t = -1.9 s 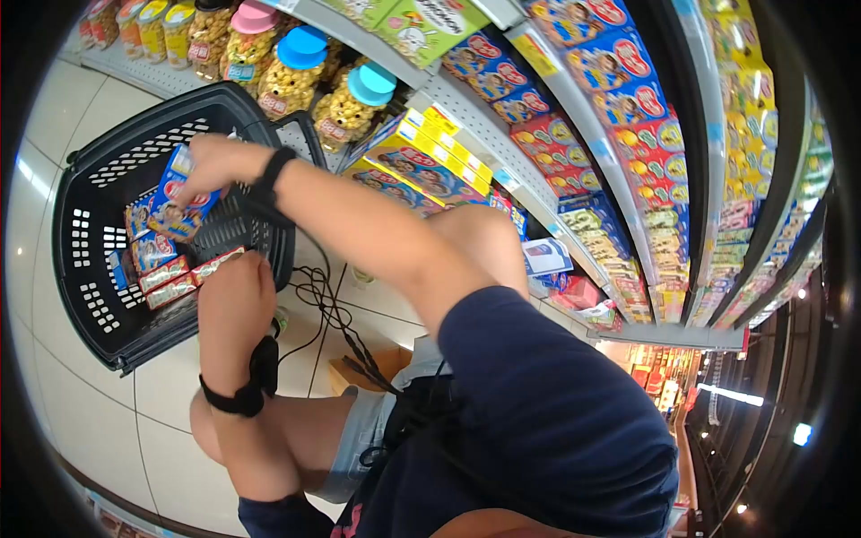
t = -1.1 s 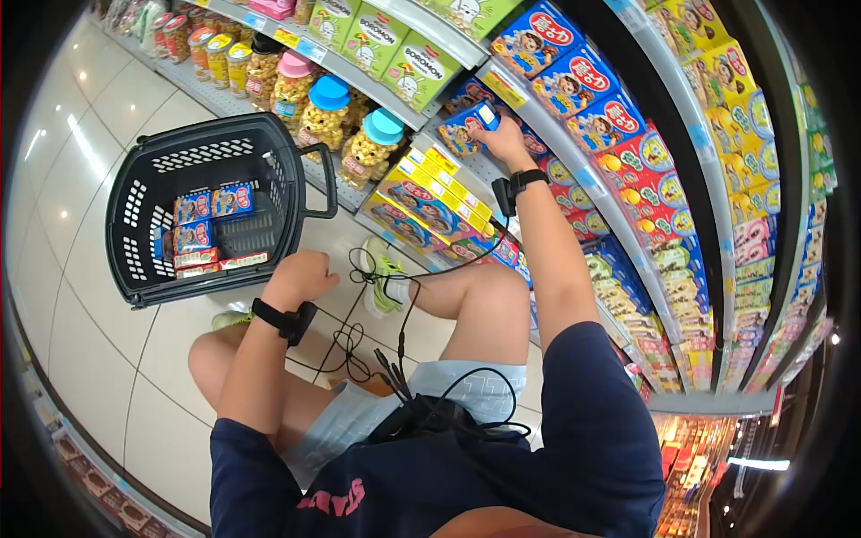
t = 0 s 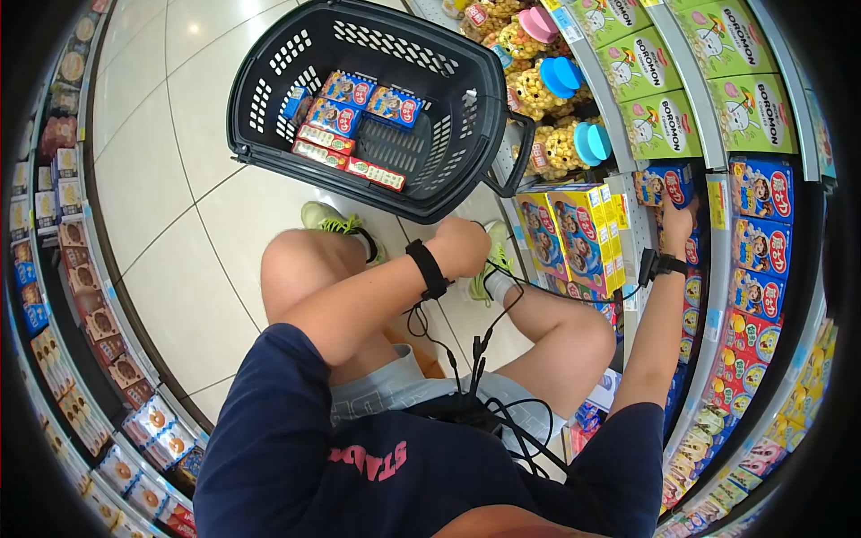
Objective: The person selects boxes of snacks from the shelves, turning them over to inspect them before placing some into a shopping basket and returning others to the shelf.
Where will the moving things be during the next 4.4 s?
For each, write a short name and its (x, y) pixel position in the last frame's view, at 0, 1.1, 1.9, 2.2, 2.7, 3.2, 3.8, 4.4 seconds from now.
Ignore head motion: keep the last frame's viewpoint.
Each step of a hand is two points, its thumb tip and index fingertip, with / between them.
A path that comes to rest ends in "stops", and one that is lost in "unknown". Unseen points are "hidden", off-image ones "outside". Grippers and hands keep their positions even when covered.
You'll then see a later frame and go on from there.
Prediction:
pair of blue snack boxes: (394, 106) (389, 104) (401, 86) (536, 110) (671, 242) (668, 232) (669, 227) (669, 225)
left hand: (473, 262)/(467, 253) (383, 187)/(376, 191) (455, 147)/(461, 134) (521, 185)/(525, 180) (550, 232)/(544, 227) (530, 233)/(524, 227) (497, 233)/(496, 226) (505, 237)/(506, 229)
right hand: (664, 189)/(694, 191) (403, 97)/(408, 111) (391, 91)/(425, 79) (539, 135)/(576, 106) (670, 248)/(693, 251) (677, 242)/(703, 240) (664, 226)/(667, 228) (662, 226)/(671, 227)

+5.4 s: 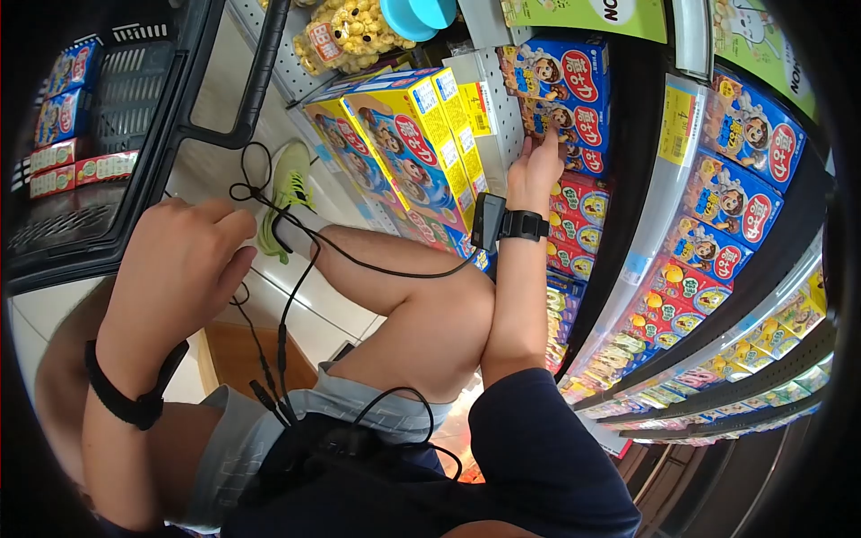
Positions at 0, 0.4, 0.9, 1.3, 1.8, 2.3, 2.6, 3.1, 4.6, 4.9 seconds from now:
left hand: (237, 252)/(235, 243) (239, 257)/(229, 250) (265, 273)/(260, 263) (237, 278)/(233, 269) (199, 268)/(193, 262) (232, 254)/(230, 238) (227, 249)/(223, 234) (219, 252)/(214, 239) (189, 266)/(181, 251) (106, 283)/(100, 277)
right hand: (556, 124)/(557, 126) (554, 122)/(556, 122) (560, 141)/(553, 141) (581, 93)/(580, 110) (552, 61)/(556, 82) (564, 118)/(564, 132) (603, 120)/(597, 128) (570, 160)/(569, 145) (212, 21)/(225, 14) unknown

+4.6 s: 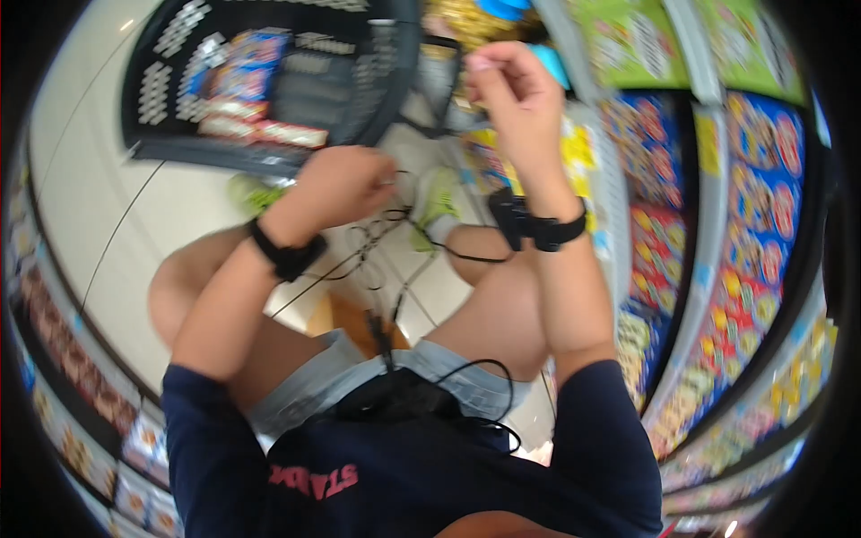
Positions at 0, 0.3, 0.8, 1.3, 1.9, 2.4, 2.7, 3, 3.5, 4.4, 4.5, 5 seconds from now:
pair of blue snack boxes: (242, 83) (242, 83) (235, 86) (228, 84) outside (650, 233) (660, 219) (658, 214) (656, 209) (648, 201) stops
left hand: (388, 192)/(384, 183) (331, 175)/(323, 173) (211, 87)/(198, 96) (198, 69)/(188, 78) (348, 41)/(340, 39) (443, 183)/(429, 177) (426, 193)/(412, 193) (418, 172)/(408, 171) (418, 177)/(408, 171) (424, 175)/(415, 168) (425, 176)/(416, 169) (422, 185)/(414, 180)
right hand: (470, 65)/(471, 63) (268, 37)/(268, 50) (245, 73)/(273, 82) (232, 80)/(238, 85) (408, 18)/outside (643, 238)/(674, 225) (652, 212)/(687, 203) (653, 213)/(688, 195) (658, 204)/(687, 194) (636, 205)/(632, 209) (631, 206)/(633, 211) (668, 219)/(682, 221)

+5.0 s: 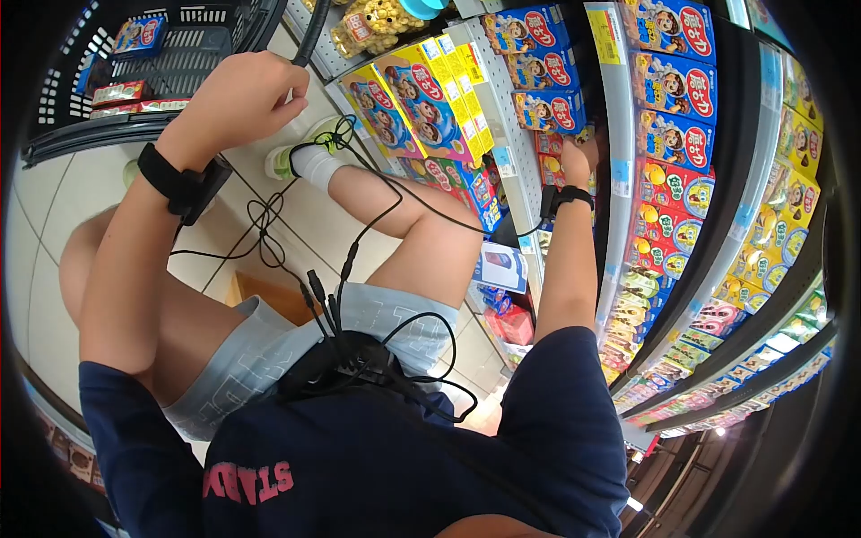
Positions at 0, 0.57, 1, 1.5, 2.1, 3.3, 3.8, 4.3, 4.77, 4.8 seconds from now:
left hand: (297, 99)/(289, 97) (304, 110)/(299, 106) (305, 109)/(300, 105) (310, 109)/(303, 105) (304, 120)/(295, 115) (318, 122)/(311, 117) (287, 127)/(280, 122) (120, 86)/(109, 100) (133, 106)/(120, 109) (133, 106)/(120, 109)
right hand: (573, 131)/(588, 132) (574, 145)/(594, 135) (574, 147)/(596, 136) (561, 130)/(589, 122) (558, 124)/(576, 102) (557, 106)/(593, 92) outside (140, 16)/(160, 26) (136, 34)/(151, 40) (137, 36)/(151, 42)

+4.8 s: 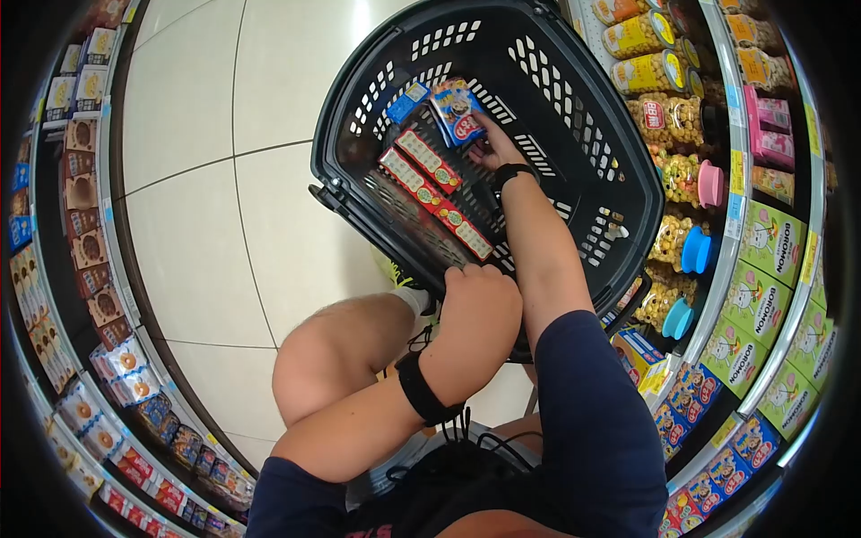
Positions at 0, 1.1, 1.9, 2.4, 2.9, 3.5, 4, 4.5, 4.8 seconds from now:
blue snack box: (459, 112) (637, 421) (665, 442) (676, 438) (679, 428) (676, 422) (680, 418) stops
blue snack box: hidden (670, 427) (687, 423) (691, 403) (692, 377) (690, 381) (697, 380) stops
left hand: (505, 314)/(491, 298) (617, 428)/(663, 387) (679, 425)/(683, 413) (682, 400)/(695, 391) (686, 366)/(700, 360) (684, 374)/(694, 369) (686, 383)/(704, 363) (680, 393)/(701, 367) (679, 396)/(701, 368)
right hand: (475, 113)/(477, 125) (641, 457)/(692, 425) (668, 453)/(680, 441) (669, 446)/(678, 442) (669, 431)/(681, 436) (668, 428)/(677, 430) stops

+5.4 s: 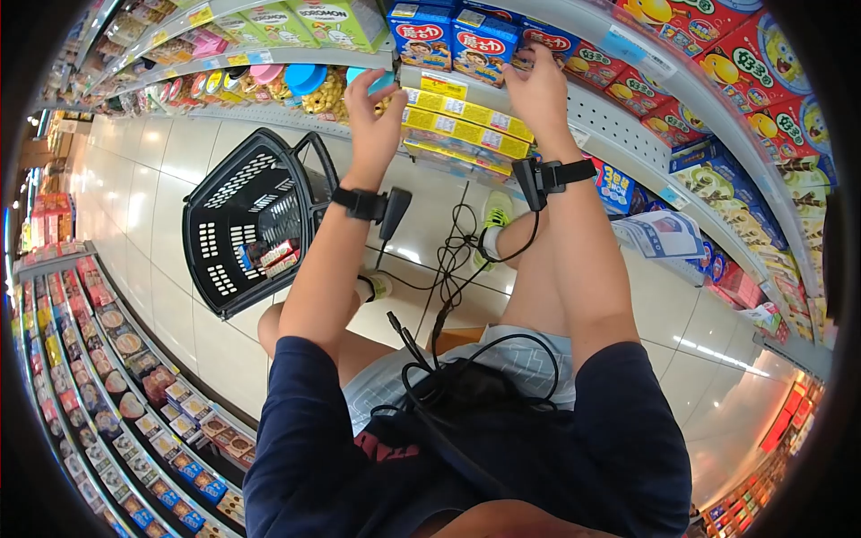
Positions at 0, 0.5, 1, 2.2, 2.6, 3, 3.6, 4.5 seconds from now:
blue snack box: (249, 256) (249, 256) (249, 256) (244, 250) (188, 212) (283, 168) (434, 144) (546, 73)
left hand: (402, 95)/(376, 70) (320, 189)/(315, 171) (286, 216)/(288, 210) (170, 268)/(171, 270) (176, 244)/(156, 254) (261, 212)/(238, 194) (356, 218)/(332, 165) (374, 215)/(376, 187)
right hand: (504, 66)/(526, 45) (506, 61)/(521, 44) (421, 113)/(431, 117) (234, 249)/(239, 228) (181, 172)/(213, 185) (285, 115)/(295, 128) (454, 135)/(467, 88) (553, 93)/(579, 69)

